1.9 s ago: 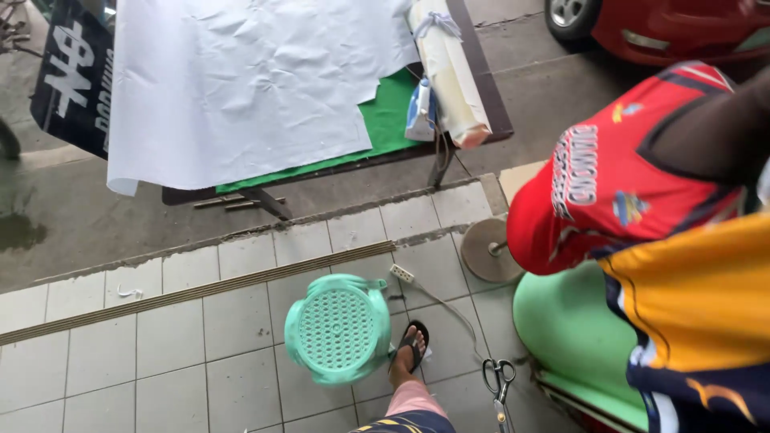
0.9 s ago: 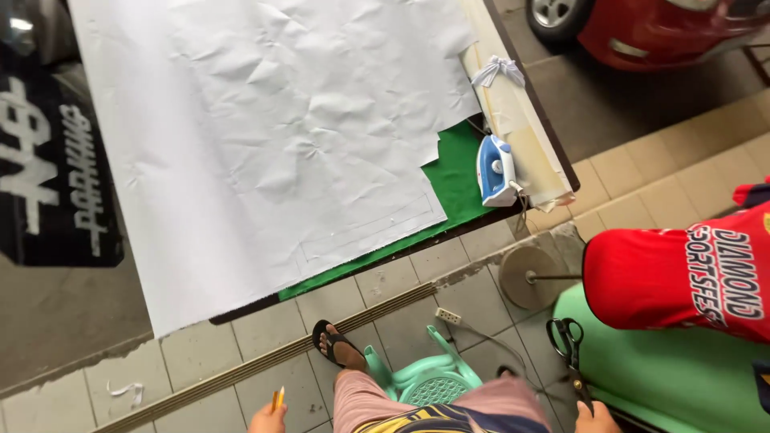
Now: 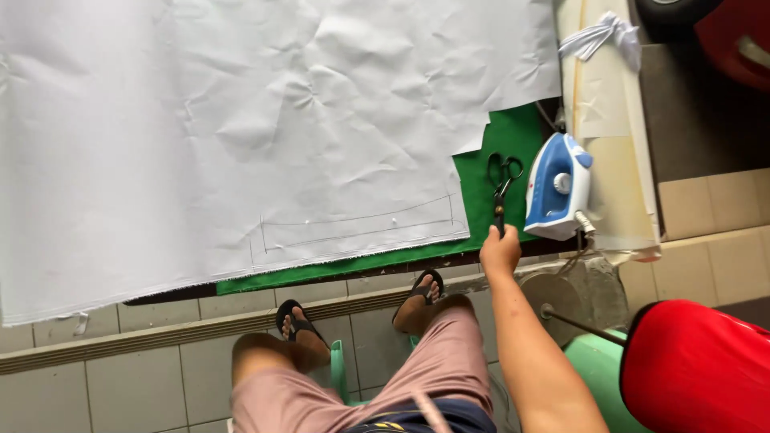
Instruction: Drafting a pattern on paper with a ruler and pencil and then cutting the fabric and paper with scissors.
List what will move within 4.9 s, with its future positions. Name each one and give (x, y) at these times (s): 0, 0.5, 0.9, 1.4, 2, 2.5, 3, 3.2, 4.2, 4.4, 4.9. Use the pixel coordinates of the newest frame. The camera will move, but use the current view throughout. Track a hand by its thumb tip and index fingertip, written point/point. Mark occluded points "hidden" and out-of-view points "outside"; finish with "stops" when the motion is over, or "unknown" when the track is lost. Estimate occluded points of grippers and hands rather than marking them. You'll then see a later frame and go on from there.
black tailor scissors: (500, 195) (504, 180) stops
yellow pencil: (283, 421) (330, 416) (375, 412) (421, 394) (509, 205) (387, 133) (391, 136) (393, 135) (445, 142) (450, 127) (452, 138)
orange ruler: hidden hidden (366, 430) (342, 347) (319, 267) (283, 230) (333, 240) (362, 199) (384, 193) stops
right hand: (495, 228)/(502, 225) (467, 265)/(469, 253) outside/(362, 431) (421, 404)/(411, 400) (504, 209)/(503, 199) (385, 159)/(376, 128) (386, 165)/(377, 133) (391, 163)/(382, 132) (443, 146)/(428, 139) (445, 130)/(435, 126) (446, 146)/(436, 139)

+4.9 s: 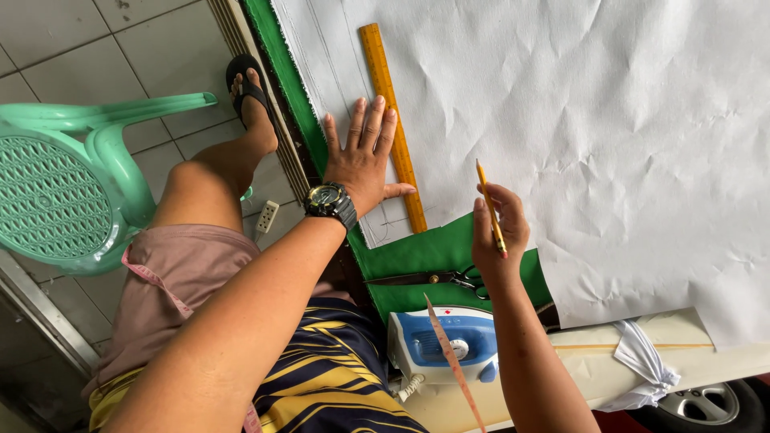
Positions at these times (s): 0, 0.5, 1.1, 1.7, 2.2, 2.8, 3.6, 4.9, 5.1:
yellow pencil: (491, 208) (432, 164) (436, 201) (437, 155) (433, 157) (431, 157) outside (522, 147) (522, 150)
orange ruler: (393, 127) (394, 128) (395, 129) (381, 98) (366, 27) (371, 35) (366, 23) (338, 35) (338, 35)
left hand: (412, 194)/(392, 112) (412, 192)/(392, 111) (416, 193)/(394, 113) (407, 165)/(381, 79) (383, 81)/outside (389, 79)/outside (389, 82)/outside (324, 51)/outside (349, 54)/outside
right hand: (479, 202)/(486, 187) (423, 165)/(428, 147) (428, 201)/(427, 186) (409, 174)/(428, 138) (401, 176)/(425, 142) (401, 175)/(423, 142) outside (494, 162)/(522, 133) (495, 163)/(523, 134)

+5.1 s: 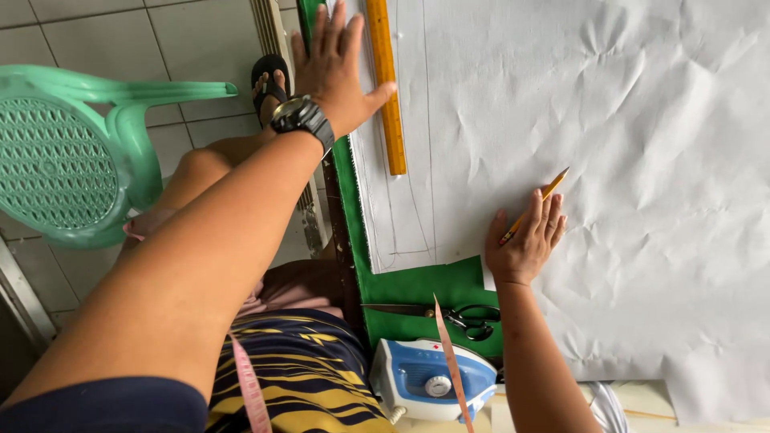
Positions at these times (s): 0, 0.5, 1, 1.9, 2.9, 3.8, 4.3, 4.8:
yellow pencil: (534, 207) (536, 207) (535, 205) (483, 293) (489, 285) (488, 277) (539, 289) (482, 251)
orange ruler: (385, 70) (437, 174) (378, 232) (374, 235) (380, 236) (377, 235) (371, 217) (367, 137)
left hand: (391, 89)/(361, 23) (417, 200)/(438, 168) (373, 238)/(376, 232) (371, 237)/(404, 226) (378, 238)/(407, 226) (376, 239)/(405, 226) (370, 221)/(402, 210) (362, 134)/(399, 119)
right hand: (506, 213)/(537, 193) (503, 214)/(541, 193) (506, 213)/(540, 192) (472, 269)/(479, 263) (474, 260)/(475, 256) (475, 255)/(475, 252) (513, 262)/(512, 260) (471, 227)/(471, 211)

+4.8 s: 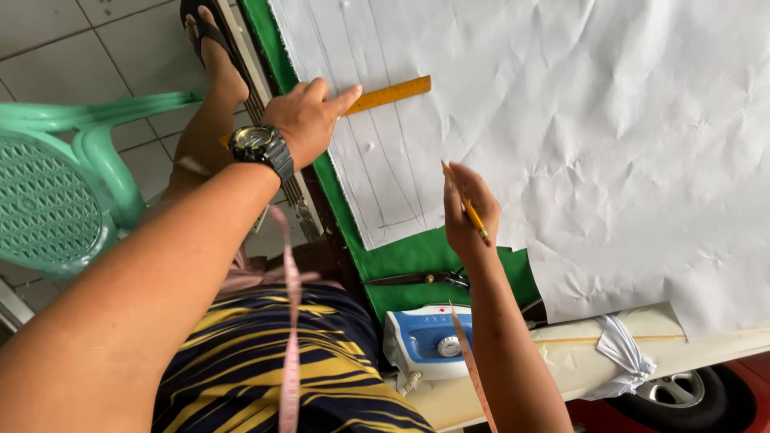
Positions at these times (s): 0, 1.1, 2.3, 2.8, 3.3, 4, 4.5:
yellow pencil: (466, 203) (455, 119) (432, 12) outside outside outside (413, 24)
orange ruler: (334, 111) (329, 104) hidden outside outside outside hidden
right hand: (451, 181)/(449, 166) (441, 101)/(437, 93) outside outside outside outside outside

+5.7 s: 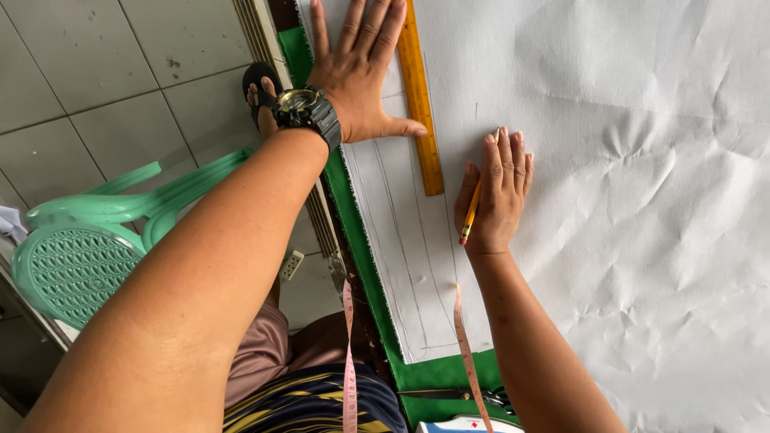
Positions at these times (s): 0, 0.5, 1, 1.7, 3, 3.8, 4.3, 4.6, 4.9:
yellow pencil: (474, 202) (477, 202) (481, 199) (468, 69) (514, 185) (513, 181) (512, 180) (512, 180) (493, 50)
orange ruler: (416, 82) (417, 87) (417, 89) (413, 78) (411, 75) outside outside stops
left hand: (431, 134)/(400, 1) (429, 136)/(403, 7) (429, 134)/(407, 8) (431, 131)/(402, 4) (423, 95)/(404, 4) outside outside unknown
right hand: (476, 165)/(490, 139) (479, 167)/(491, 141) (481, 168)/(496, 141) (451, 44)/(442, 42) (503, 174)/(521, 151) (503, 176)/(521, 149) (502, 176)/(520, 149) (500, 176)/(519, 150) (486, 36)/(489, 18)

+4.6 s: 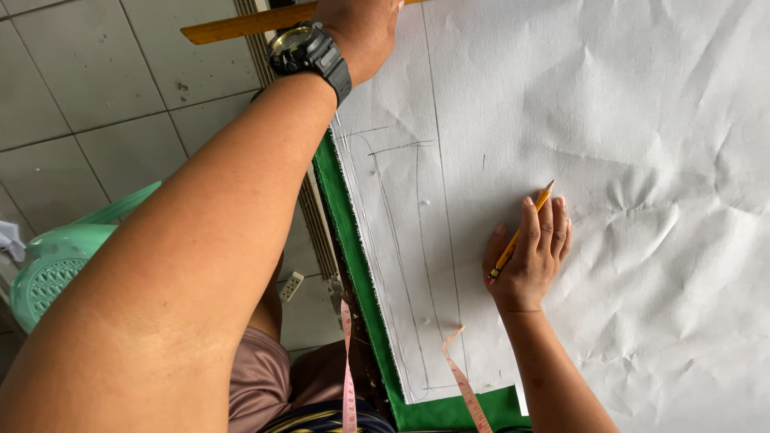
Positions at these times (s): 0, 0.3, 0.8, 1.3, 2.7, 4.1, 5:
yellow pencil: (521, 232) (508, 118) (506, 36) (552, 358) outside (589, 421) (564, 410)
orange ruler: (325, 12) (326, 11) (328, 7) (426, 83) (487, 317) (490, 312) (489, 311)
right hand: (510, 227)/(528, 204) (502, 104)/(505, 89) (494, 25)/(484, 19) (548, 339)/(548, 319) outside (583, 417)/(587, 403) (556, 407)/(560, 391)

